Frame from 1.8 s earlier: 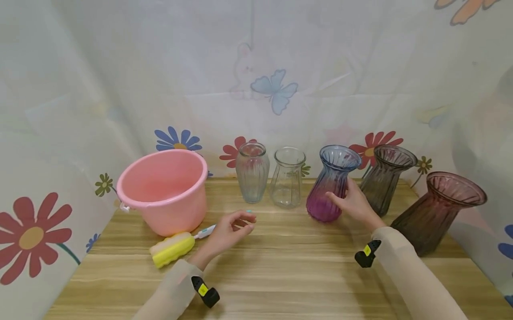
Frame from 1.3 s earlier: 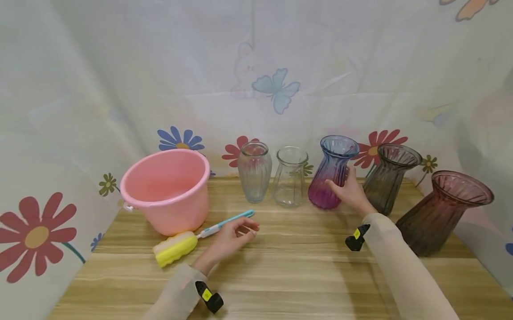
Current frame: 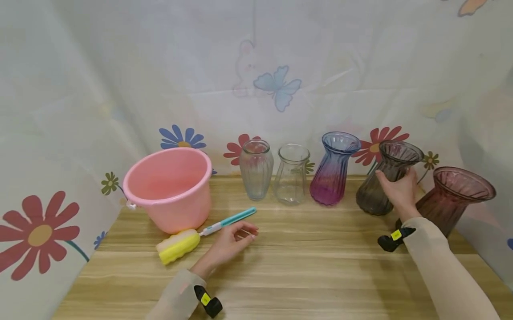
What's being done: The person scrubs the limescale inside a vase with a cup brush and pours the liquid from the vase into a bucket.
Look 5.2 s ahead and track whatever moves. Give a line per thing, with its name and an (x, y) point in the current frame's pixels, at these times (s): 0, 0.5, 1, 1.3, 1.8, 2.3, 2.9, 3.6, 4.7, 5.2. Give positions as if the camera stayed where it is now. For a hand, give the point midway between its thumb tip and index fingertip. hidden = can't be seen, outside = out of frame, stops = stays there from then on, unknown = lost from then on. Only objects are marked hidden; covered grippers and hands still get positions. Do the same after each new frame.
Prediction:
smoky gray glass vase: (386, 178) (384, 181) (376, 192) (367, 201) (335, 216) (297, 219) (276, 222) stops
yellow sponge cup brush with teal handle: (204, 233) (204, 233) (204, 233) (204, 233) (204, 233) (204, 233) (204, 233) (204, 233) (169, 245) (209, 218)
left hand: (260, 231) (268, 232) (300, 225) (316, 222) (323, 222) (294, 223) (276, 225) (253, 219) (256, 200) (251, 172)
right hand: (394, 167) (391, 169) (382, 177) (369, 189) (334, 204) (295, 210) (275, 213) (284, 219) (282, 227) (282, 227)

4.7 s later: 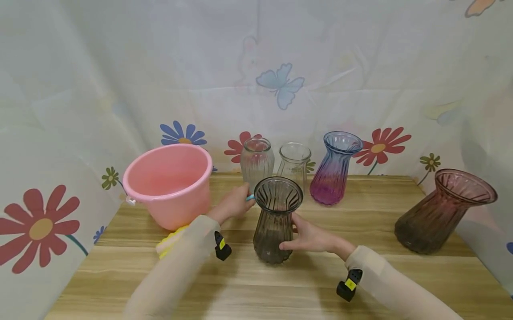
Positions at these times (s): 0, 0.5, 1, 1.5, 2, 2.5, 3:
yellow sponge cup brush with teal handle: (169, 242) (209, 215) (207, 198) (191, 170) (214, 160) (237, 164) hidden
left hand: (256, 198) (252, 170) (202, 150) (130, 153) (140, 138) (190, 113) unknown

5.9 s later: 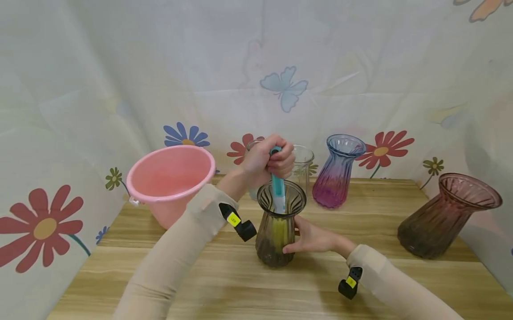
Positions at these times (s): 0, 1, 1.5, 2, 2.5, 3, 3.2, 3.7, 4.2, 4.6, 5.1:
yellow sponge cup brush with teal handle: (279, 200) (278, 212) (278, 187) (279, 197) (281, 212) (280, 205) (279, 183) (280, 189) (282, 211) (281, 211) (280, 186)
left hand: (282, 151) (284, 170) (282, 140) (282, 153) (289, 170) (287, 158) (286, 134) (286, 140) (290, 170) (290, 169) (288, 137)

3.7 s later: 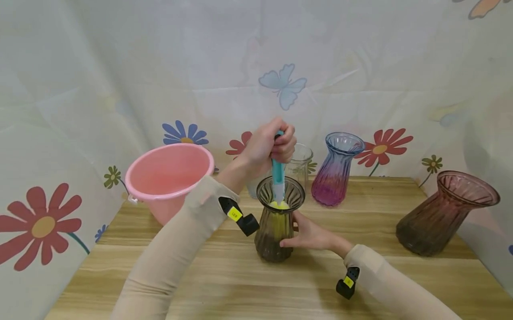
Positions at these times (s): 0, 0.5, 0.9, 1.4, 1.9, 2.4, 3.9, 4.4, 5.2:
yellow sponge cup brush with teal handle: (278, 188) (281, 209) (280, 209) (279, 184) (281, 187) (281, 211) (281, 196) (280, 208) (278, 180)
left hand: (285, 138) (289, 169) (288, 168) (287, 135) (291, 140) (291, 169) (289, 151) (289, 167) (285, 132)

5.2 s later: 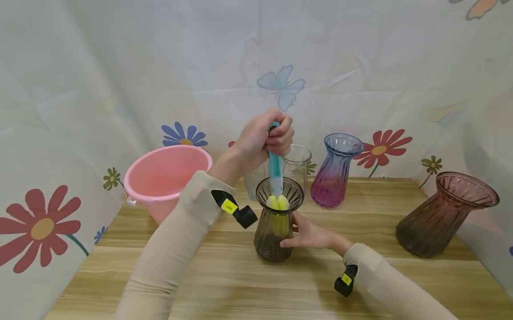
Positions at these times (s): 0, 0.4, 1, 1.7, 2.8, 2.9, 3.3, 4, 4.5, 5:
yellow sponge cup brush with teal handle: (276, 181) (278, 189) (272, 209) (272, 197) (261, 170) (259, 168) (256, 162) (181, 175) (187, 209) (207, 209)
left hand: (283, 133) (284, 142) (285, 168) (282, 150) (239, 114) (237, 113) (226, 106) (122, 124) (212, 161) (241, 174)

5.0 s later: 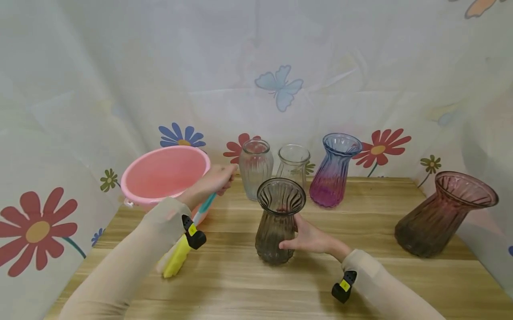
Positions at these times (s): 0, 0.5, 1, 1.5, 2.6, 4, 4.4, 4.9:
smoky gray glass vase: (277, 221) (277, 222) (277, 221) (278, 221) (272, 214) (230, 143) (226, 140) (232, 140)
yellow sponge cup brush with teal handle: (197, 220) (241, 185) (186, 245) stops
left hand: (239, 175) (248, 184) (249, 205) (249, 201) (141, 163) (136, 175) (136, 175) (139, 159)
right hand: (283, 225) (283, 223) (283, 223) (281, 222) (275, 214) (230, 146) (226, 145) (232, 142)

